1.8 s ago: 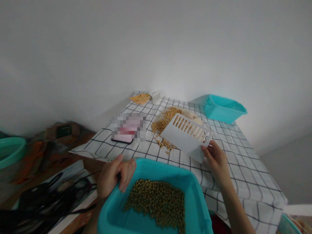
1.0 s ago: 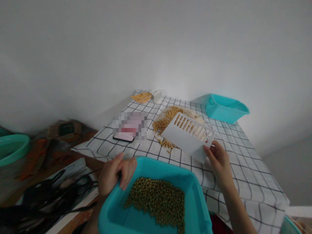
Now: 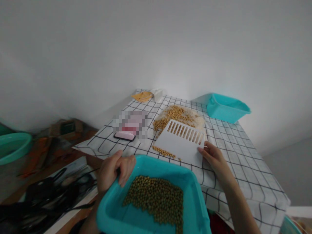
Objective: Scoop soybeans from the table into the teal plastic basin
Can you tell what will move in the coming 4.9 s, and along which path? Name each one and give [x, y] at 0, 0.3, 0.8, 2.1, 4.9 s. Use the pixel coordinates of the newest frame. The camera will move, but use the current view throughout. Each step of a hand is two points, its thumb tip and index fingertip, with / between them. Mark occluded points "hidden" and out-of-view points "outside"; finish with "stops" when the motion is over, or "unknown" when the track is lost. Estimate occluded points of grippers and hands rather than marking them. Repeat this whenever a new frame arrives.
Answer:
teal plastic basin with soybeans: [153, 197] [154, 197] [153, 197] [142, 195] hidden
white slotted plastic scraper: [180, 142] [178, 145] [176, 147] [175, 131] [161, 142]
left hand: [122, 151]/[120, 186] [122, 152]/[119, 186] [122, 151]/[120, 185] [110, 149]/[105, 184] unknown
right hand: [198, 148]/[195, 147] [196, 151]/[191, 146] [195, 153]/[190, 148] [189, 138]/[189, 137] [177, 145]/[175, 143]

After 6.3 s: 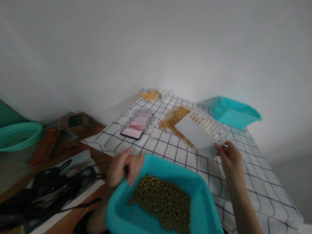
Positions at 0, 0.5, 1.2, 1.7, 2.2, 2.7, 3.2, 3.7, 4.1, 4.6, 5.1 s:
teal plastic basin with soybeans: [162, 198] [161, 194] [162, 193] [182, 202] [183, 203] [182, 205] [182, 206] [182, 206] [182, 206] [182, 206] [180, 205]
white slotted plastic scraper: [202, 132] [198, 131] [216, 139] [225, 157] [210, 152] [218, 154] [218, 155] [219, 155] [218, 156] [219, 148] [200, 145]
left hand: [132, 148]/[127, 186] [134, 150]/[131, 183] [135, 150]/[131, 181] [151, 151]/[151, 188] [151, 153]/[151, 192] [151, 153]/[150, 191] [151, 153]/[150, 191] [151, 153]/[151, 192] [150, 153]/[151, 192] [150, 153]/[151, 192] [148, 151]/[148, 188]
right hand: [215, 144]/[216, 143] [213, 143]/[213, 143] [232, 157]/[230, 153] [244, 173]/[243, 170] [230, 163]/[227, 159] [238, 165]/[236, 161] [239, 166]/[238, 163] [240, 165]/[240, 164] [239, 166]/[237, 163] [238, 162]/[239, 160] [219, 154]/[219, 155]

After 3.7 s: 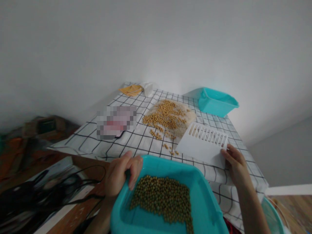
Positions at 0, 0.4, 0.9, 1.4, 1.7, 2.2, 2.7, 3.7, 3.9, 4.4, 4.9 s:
teal plastic basin with soybeans: [166, 197] [166, 197] [166, 197] [163, 197] [164, 198] [164, 197] [148, 195] [135, 191] [134, 192] [129, 193] [129, 193]
white slotted plastic scraper: [203, 144] [202, 145] [203, 138] [185, 137] [183, 143] [186, 142] [185, 131] [173, 131] [171, 132] [167, 135] [163, 141]
left hand: [131, 151]/[133, 190] [131, 151]/[132, 190] [131, 151]/[132, 190] [129, 149]/[129, 187] [130, 149]/[129, 186] [129, 149]/[129, 186] [114, 145]/[108, 182] [99, 144]/[93, 180] [98, 144]/[93, 181] [93, 142]/[86, 178] [94, 142]/[86, 177]
right hand: [221, 150]/[222, 149] [220, 151]/[219, 149] [219, 148]/[220, 146] [202, 142]/[202, 143] [201, 147]/[200, 147] [205, 146]/[203, 144] [200, 139]/[199, 137] [188, 139]/[188, 137] [186, 139]/[187, 138] [183, 140]/[180, 137] [181, 144]/[177, 140]

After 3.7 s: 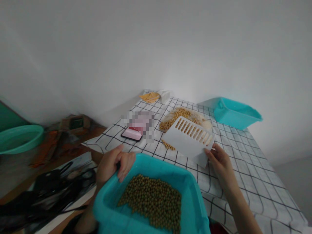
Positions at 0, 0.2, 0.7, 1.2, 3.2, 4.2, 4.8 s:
teal plastic basin with soybeans: [152, 196] [152, 197] [147, 197] [147, 197] [140, 197] [163, 189] [164, 189]
white slotted plastic scraper: [189, 139] [186, 140] [182, 143] [179, 148] [189, 136] [197, 131] [194, 124]
left hand: [124, 145]/[117, 178] [124, 145]/[118, 179] [120, 143]/[112, 175] [121, 143]/[113, 174] [116, 141]/[105, 173] [135, 150]/[133, 185] [134, 150]/[133, 184]
right hand: [204, 149]/[204, 148] [203, 150]/[203, 149] [199, 150]/[196, 146] [197, 154]/[192, 150] [206, 146]/[204, 142] [209, 143]/[210, 141] [205, 134]/[205, 134]

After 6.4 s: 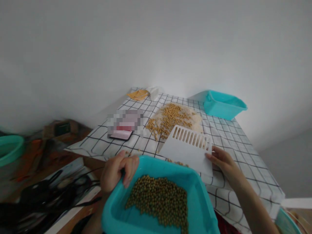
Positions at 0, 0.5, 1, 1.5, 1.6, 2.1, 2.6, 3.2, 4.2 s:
teal plastic basin with soybeans: [160, 198] [160, 199] [160, 199] [160, 199] [160, 199] [160, 199] [160, 200] [161, 200] [149, 197]
white slotted plastic scraper: [188, 149] [194, 138] [183, 148] [188, 141] [187, 142] [182, 147] [188, 137] [200, 156] [169, 135]
left hand: [125, 150]/[125, 187] [126, 151]/[124, 188] [126, 150]/[123, 188] [126, 150]/[124, 188] [125, 150]/[124, 188] [125, 150]/[123, 188] [126, 151]/[124, 188] [126, 150]/[125, 188] [113, 155]/[112, 193]
right hand: [207, 154]/[202, 151] [209, 147]/[208, 144] [200, 149]/[198, 150] [205, 148]/[203, 148] [203, 148]/[201, 147] [199, 150]/[196, 148] [205, 143]/[204, 141] [219, 158]/[214, 151] [186, 142]/[185, 138]

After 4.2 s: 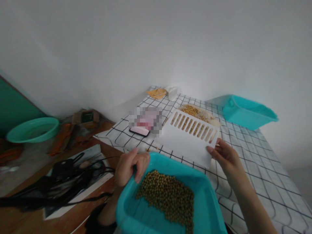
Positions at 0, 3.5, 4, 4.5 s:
teal plastic basin with soybeans: [169, 196] [159, 197] [171, 188] [169, 191]
white slotted plastic scraper: [189, 136] [211, 128] [205, 134] [200, 134]
left hand: [138, 148]/[134, 183] [133, 145]/[129, 178] [144, 147]/[141, 181] [141, 144]/[139, 177]
right hand: [207, 147]/[205, 143] [225, 142]/[224, 138] [222, 145]/[220, 143] [216, 145]/[215, 143]

